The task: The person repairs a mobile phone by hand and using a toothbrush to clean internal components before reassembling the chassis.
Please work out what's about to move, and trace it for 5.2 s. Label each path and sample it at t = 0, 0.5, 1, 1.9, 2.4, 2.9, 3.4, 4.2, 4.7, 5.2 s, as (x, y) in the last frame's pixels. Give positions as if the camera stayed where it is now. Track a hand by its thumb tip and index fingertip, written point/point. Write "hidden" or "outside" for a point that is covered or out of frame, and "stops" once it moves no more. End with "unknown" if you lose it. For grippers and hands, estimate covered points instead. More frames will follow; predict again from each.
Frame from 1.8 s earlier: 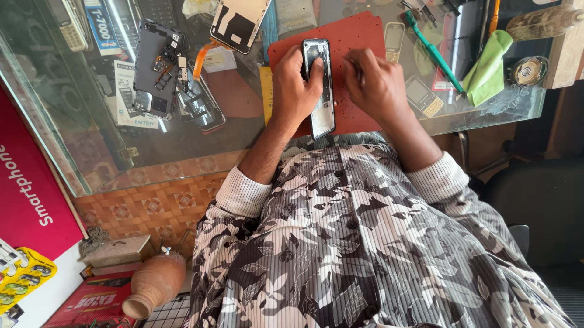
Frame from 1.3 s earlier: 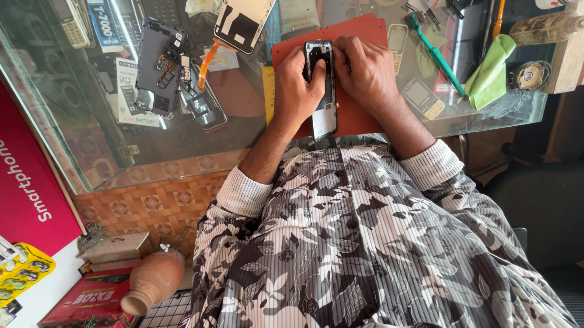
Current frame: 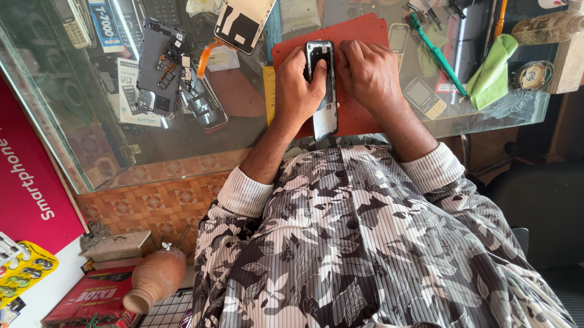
black and silver phone chassis: (322, 89) (321, 87) (321, 88) (322, 89) (322, 90) (322, 89) (322, 89) (303, 51) (312, 61) (311, 61)
small wooden pick: hidden hidden hidden hidden hidden hidden hidden (376, 99) (356, 67) (355, 68)
left hand: (322, 61)/(322, 53) (321, 59)/(321, 50) (322, 59)/(318, 61) (323, 61)/(321, 55) (322, 61)/(321, 56) (322, 61)/(323, 52) (322, 60)/(322, 55) (296, 46)/(275, 19) (310, 61)/(270, 29) (309, 60)/(274, 29)
right hand: (340, 52)/(346, 54) (343, 118)/(349, 116) (343, 104)/(350, 103) (335, 45)/(341, 45) (329, 46)/(335, 45) (330, 48)/(339, 53) (339, 56)/(347, 59) (362, 88)/(366, 87) (351, 68)/(353, 67) (349, 68)/(352, 67)

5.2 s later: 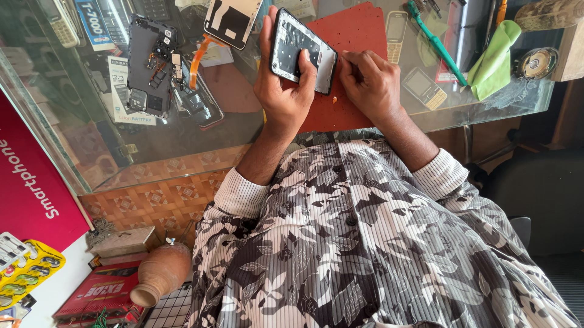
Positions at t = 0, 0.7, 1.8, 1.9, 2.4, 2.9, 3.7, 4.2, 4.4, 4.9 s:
black and silver phone chassis: (305, 54) (314, 70) (322, 90) (322, 90) (305, 53) (301, 56) (323, 87) stops
small wooden pick: (351, 59) hidden hidden hidden hidden (339, 101) hidden hidden hidden hidden
left hand: (303, 53)/(264, 21) (316, 65)/(291, 38) (324, 56)/(323, 44) (323, 57)/(323, 45) (297, 31)/(290, 7) (293, 43)/(283, 15) (324, 52)/(322, 43) stops
right hand: (345, 59)/(348, 58) (338, 97)/(340, 92) (336, 49)/(339, 45) (337, 50)/(341, 47) (340, 83)/(347, 83) (330, 111)/(330, 107) (339, 46)/(342, 40) (338, 45)/(341, 41) (339, 45)/(342, 42) (342, 72)/(346, 70)

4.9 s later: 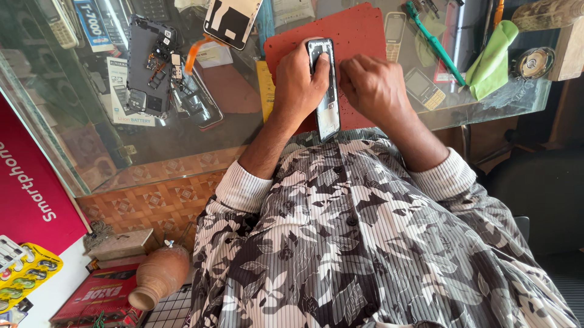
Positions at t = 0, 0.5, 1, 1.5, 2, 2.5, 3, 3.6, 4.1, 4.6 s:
black and silver phone chassis: (325, 88) (313, 71) (315, 76) (323, 90) (324, 90) (304, 60) (309, 68) (317, 87) stops
green toothbrush: (435, 44) (435, 44) (435, 44) (435, 44) (435, 44) (435, 44) (435, 44) (431, 42) (368, 69) (346, 74)
small wooden pick: hidden hidden (325, 132) (350, 47) (341, 78) (333, 106) (325, 133) (362, 54) stops
left hand: (325, 54)/(322, 47) (306, 45)/(301, 21) (310, 57)/(303, 31) (323, 56)/(322, 46) (324, 57)/(322, 47) (295, 36)/(289, 11) (304, 54)/(295, 27) (315, 53)/(310, 40) (315, 48)/(311, 37) (314, 48)/(311, 41)
right hand: (342, 74)/(347, 72) (346, 111)/(349, 108) (333, 135)/(331, 129) (344, 51)/(346, 46) (341, 54)/(344, 53) (344, 97)/(346, 94) (332, 129)/(329, 125) (423, 44)/(430, 20) (370, 77)/(358, 40) (343, 79)/(335, 39)

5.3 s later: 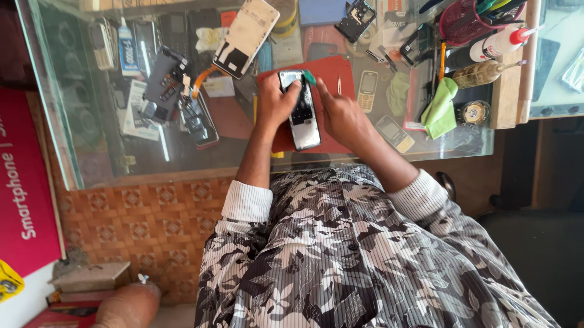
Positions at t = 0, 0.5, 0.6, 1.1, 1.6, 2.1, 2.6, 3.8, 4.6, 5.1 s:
black and silver phone chassis: (300, 110) (298, 108) (298, 108) (309, 110) (311, 110) (310, 109) (311, 107) (303, 85) (297, 70) (306, 101)
green toothbrush: (332, 102) (355, 158) (347, 143) (332, 98) (329, 95) (341, 112) (336, 99) (342, 159) (357, 120) (331, 99)
left hand: (297, 80)/(296, 77) (292, 81)/(290, 78) (293, 81)/(292, 78) (305, 81)/(303, 78) (308, 81)/(304, 80) (308, 80)/(307, 77) (310, 79)/(307, 76) (290, 68)/(286, 53) (281, 90)/(262, 73) (311, 118)/(298, 97)
right hand: (328, 111)/(320, 81) (350, 162)/(337, 136) (344, 147)/(333, 121) (325, 102)/(320, 71) (324, 100)/(316, 70) (337, 117)/(332, 88) (331, 105)/(327, 75) (339, 160)/(333, 128) (352, 126)/(355, 93) (329, 110)/(328, 71)

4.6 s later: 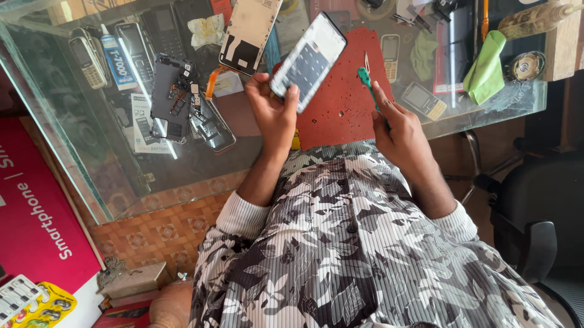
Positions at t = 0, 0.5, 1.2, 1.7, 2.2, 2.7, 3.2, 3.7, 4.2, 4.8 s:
black and silver phone chassis: (308, 62) (322, 94) (324, 91) (325, 90) (329, 87) (332, 82) (333, 73) stops
green toothbrush: (380, 107) (349, 86) (359, 99) (426, 81) (421, 76) stops
left hand: (294, 87)/(271, 72) (330, 111)/(312, 91) (330, 109)/(314, 89) (329, 108)/(314, 83) (335, 114)/(319, 49) (335, 113)/(321, 47) (334, 87)/(308, 48) (334, 82)/(317, 49) (334, 83)/(316, 50) (333, 87)/(321, 50)
right hand: (376, 115)/(376, 80) (348, 99)/(343, 58) (359, 119)/(353, 75) (414, 92)/(422, 63) (370, 61)/(377, 65) (371, 61)/(377, 58) (371, 77)/(376, 71) (357, 91)/(364, 88) (357, 90)/(364, 88) (365, 60)/(370, 57)

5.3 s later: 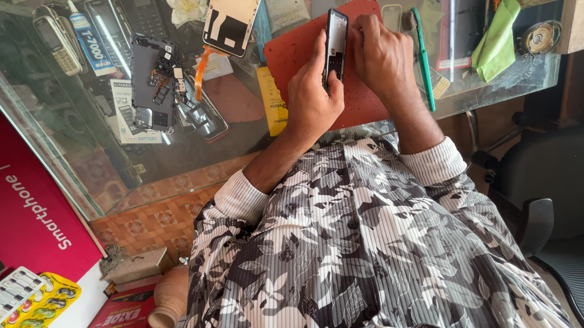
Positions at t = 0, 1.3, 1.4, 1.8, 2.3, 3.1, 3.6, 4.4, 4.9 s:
black and silver phone chassis: (336, 58) (332, 59) (323, 54) (319, 62) (323, 73) (323, 77) stops
small wooden pick: hidden (360, 96) (366, 92) (364, 74) (363, 80) (360, 89) (359, 83) (359, 73) hidden
left hand: (332, 74)/(320, 31) (331, 70)/(316, 37) (328, 68)/(311, 44) (331, 81)/(305, 66) (336, 85)/(320, 73) (335, 87)/(326, 75) (334, 87)/(325, 76) (336, 87)/(327, 70) (335, 86)/(326, 70)
right hand: (355, 29)/(361, 27) (365, 99)/(370, 94) (369, 95)/(373, 89) (365, 75)/(369, 73) (356, 85)/(361, 80) (360, 91)/(365, 87) (356, 91)/(360, 85) (359, 79)/(364, 76) (354, 85)/(360, 81)

